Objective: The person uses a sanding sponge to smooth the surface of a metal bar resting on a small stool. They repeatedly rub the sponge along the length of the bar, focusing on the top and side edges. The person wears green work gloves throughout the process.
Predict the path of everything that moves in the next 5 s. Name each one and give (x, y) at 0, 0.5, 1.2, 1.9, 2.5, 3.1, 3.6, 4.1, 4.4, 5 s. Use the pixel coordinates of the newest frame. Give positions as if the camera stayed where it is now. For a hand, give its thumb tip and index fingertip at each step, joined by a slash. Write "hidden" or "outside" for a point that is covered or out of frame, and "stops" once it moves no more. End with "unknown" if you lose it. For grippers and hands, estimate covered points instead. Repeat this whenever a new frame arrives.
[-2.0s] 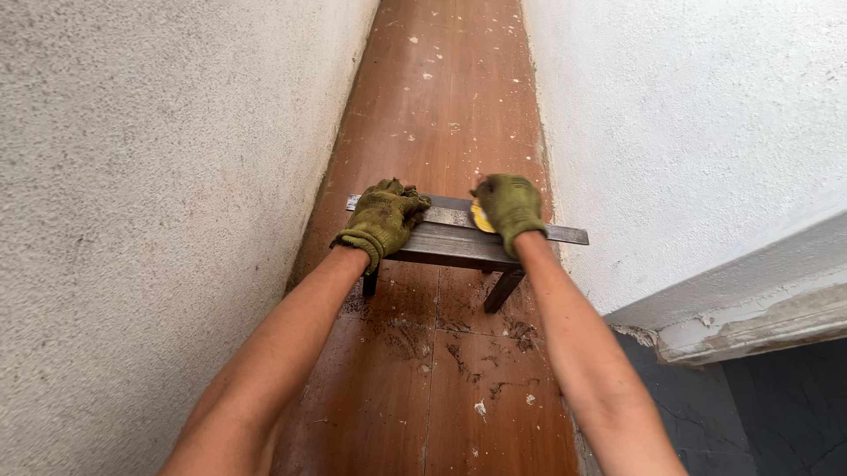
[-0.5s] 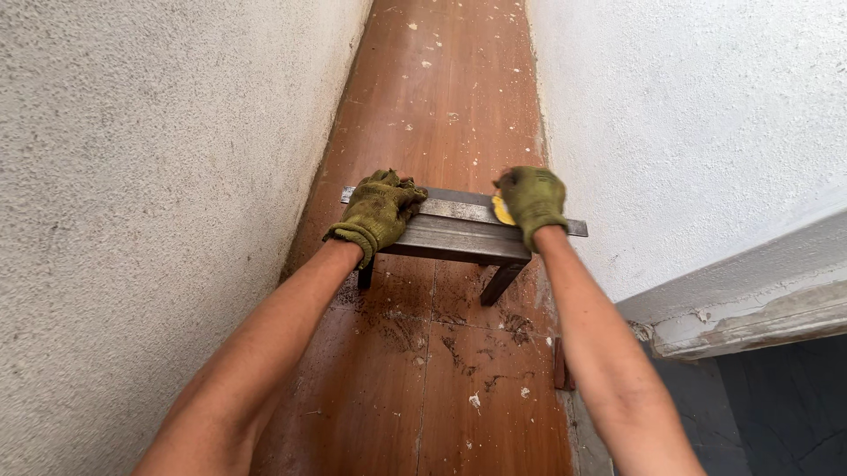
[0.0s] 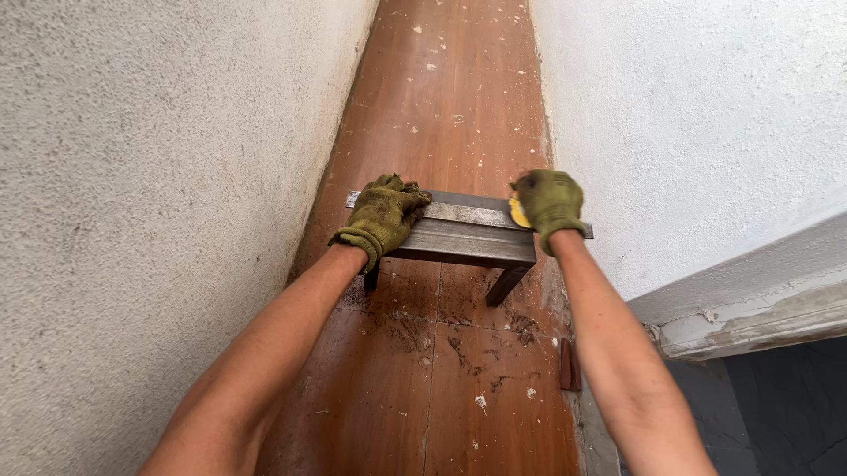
yellow sanding sponge: (521, 212) (525, 210) (480, 209) (466, 202) (474, 202) (462, 197) (463, 199) (473, 205) (468, 200) (473, 212)
left hand: (421, 210)/(425, 203) (420, 209)/(425, 201) (421, 209)/(424, 203) (421, 210)/(421, 199) (419, 213)/(397, 195) stops
right hand: (521, 175)/(516, 187) (521, 178)/(520, 186) (478, 174)/(478, 180) (466, 165)/(463, 172) (473, 168)/(472, 172) (462, 164)/(466, 179) (472, 162)/(472, 185) (474, 174)/(476, 190) (480, 170)/(489, 169) (479, 179)/(478, 178)

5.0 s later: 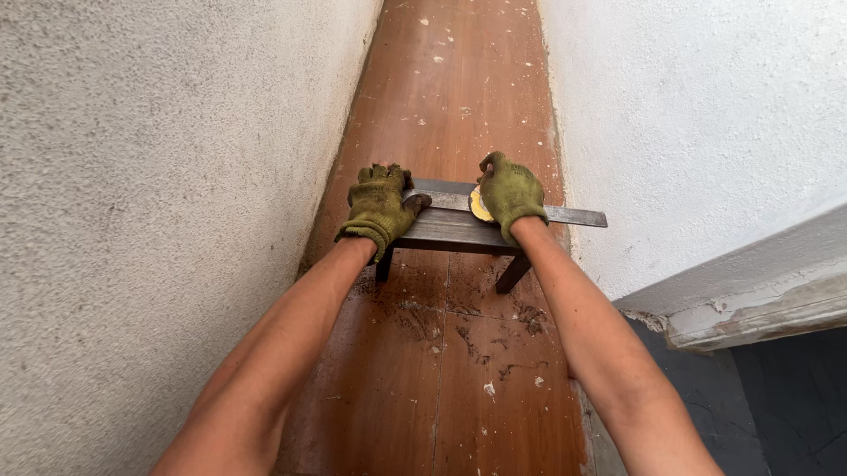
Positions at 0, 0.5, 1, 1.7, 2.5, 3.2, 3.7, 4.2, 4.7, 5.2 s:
yellow sanding sponge: (482, 204) (494, 194) (463, 196) (475, 194) (471, 195) (459, 185) (450, 188) (459, 194) (497, 194) (520, 198)
right hand: (488, 170)/(486, 169) (502, 158)/(497, 151) (464, 159)/(461, 155) (472, 158)/(477, 159) (465, 159)/(469, 156) (454, 146)/(460, 149) (444, 151)/(449, 153) (449, 158)/(454, 159) (489, 159)/(495, 161) (513, 161)/(522, 164)

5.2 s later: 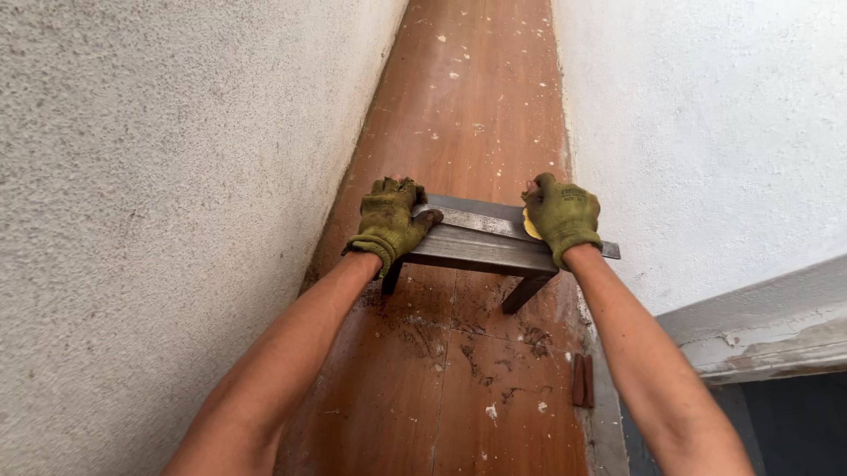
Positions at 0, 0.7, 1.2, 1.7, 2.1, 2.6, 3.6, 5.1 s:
yellow sanding sponge: (533, 222) (515, 218) (536, 225) (502, 217) (464, 215) (536, 223) (496, 221) (527, 225)
right hand: (528, 185)/(537, 188) (498, 181)/(508, 185) (524, 190)/(529, 191) (495, 185)/(497, 185) (458, 181)/(465, 182) (527, 188)/(531, 187) (497, 183)/(501, 188) (521, 192)/(525, 194)

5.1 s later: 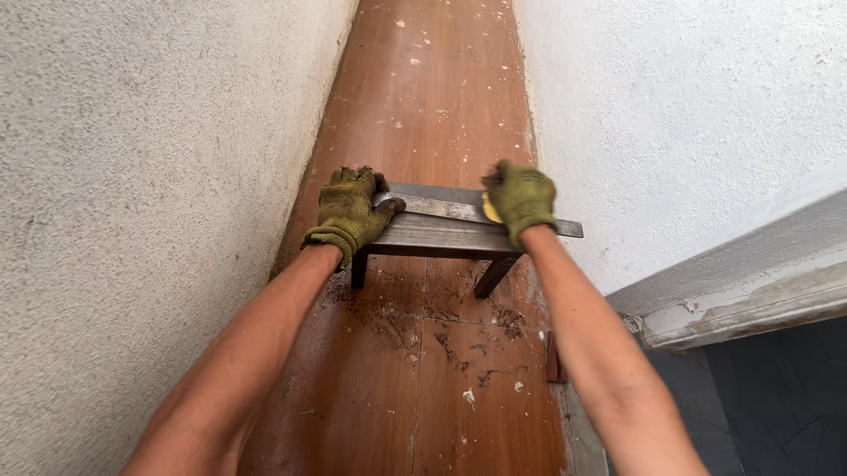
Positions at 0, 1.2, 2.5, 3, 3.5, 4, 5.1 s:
yellow sanding sponge: (492, 206) (518, 210) (500, 205) (508, 205) (464, 207) (418, 197) (494, 206)
right hand: (484, 174)/(488, 175) (512, 179)/(517, 182) (493, 175)/(495, 173) (505, 172)/(510, 179) (460, 172)/(466, 177) (414, 165)/(420, 166) (492, 175)/(496, 183)

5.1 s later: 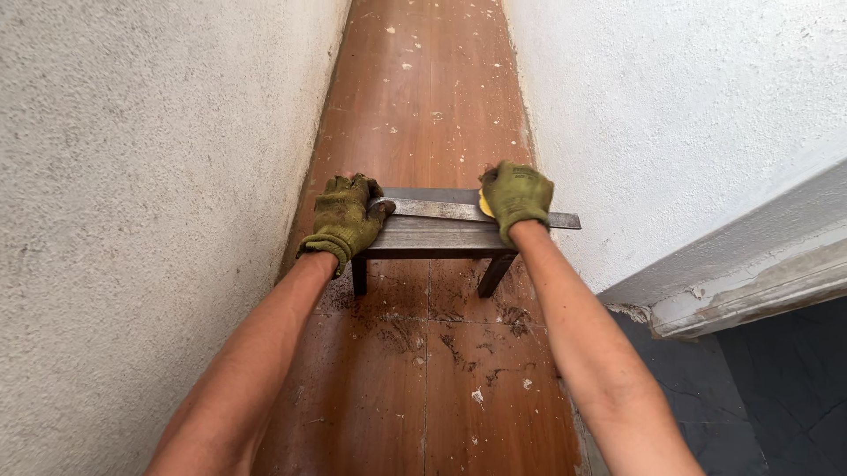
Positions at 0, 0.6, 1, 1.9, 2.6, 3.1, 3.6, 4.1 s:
yellow sanding sponge: (488, 202) (465, 214) (474, 228) (577, 218) (584, 250) (575, 242) (580, 237) (594, 224)
left hand: (390, 206)/(374, 195) (389, 205)/(373, 197) (398, 210)/(372, 174) (418, 222)/(451, 190) (556, 247)/(540, 221) (550, 250)/(540, 225) (556, 253)/(536, 234) (558, 247)/(544, 229)
right hand: (484, 172)/(489, 180) (452, 188)/(467, 188) (456, 250)/(475, 200) (573, 213)/(567, 211) (570, 256)/(578, 228) (576, 219)/(583, 214) (581, 207)/(585, 224) (574, 220)/(599, 215)

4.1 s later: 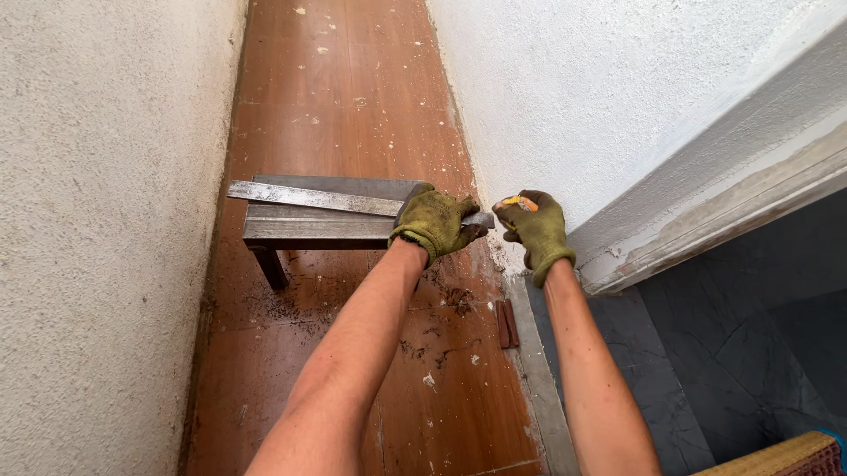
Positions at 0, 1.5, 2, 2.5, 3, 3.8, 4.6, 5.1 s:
yellow sanding sponge: (516, 206) (512, 212) (514, 214) (510, 205) (513, 211) (506, 201) (495, 200) (482, 208)
left hand: (484, 233)/(470, 215) (485, 234)/(468, 215) (483, 235)/(465, 218) (484, 237)/(466, 218) (483, 235)/(466, 214) (485, 234)/(466, 216) (480, 236)/(463, 216) (464, 238)/(450, 204)
right hand: (497, 204)/(521, 196) (510, 199)/(518, 190) (513, 199)/(522, 192) (512, 193)/(523, 187) (514, 198)/(524, 190) (510, 191)/(520, 185) (496, 185)/(498, 181) (483, 183)/(489, 190)

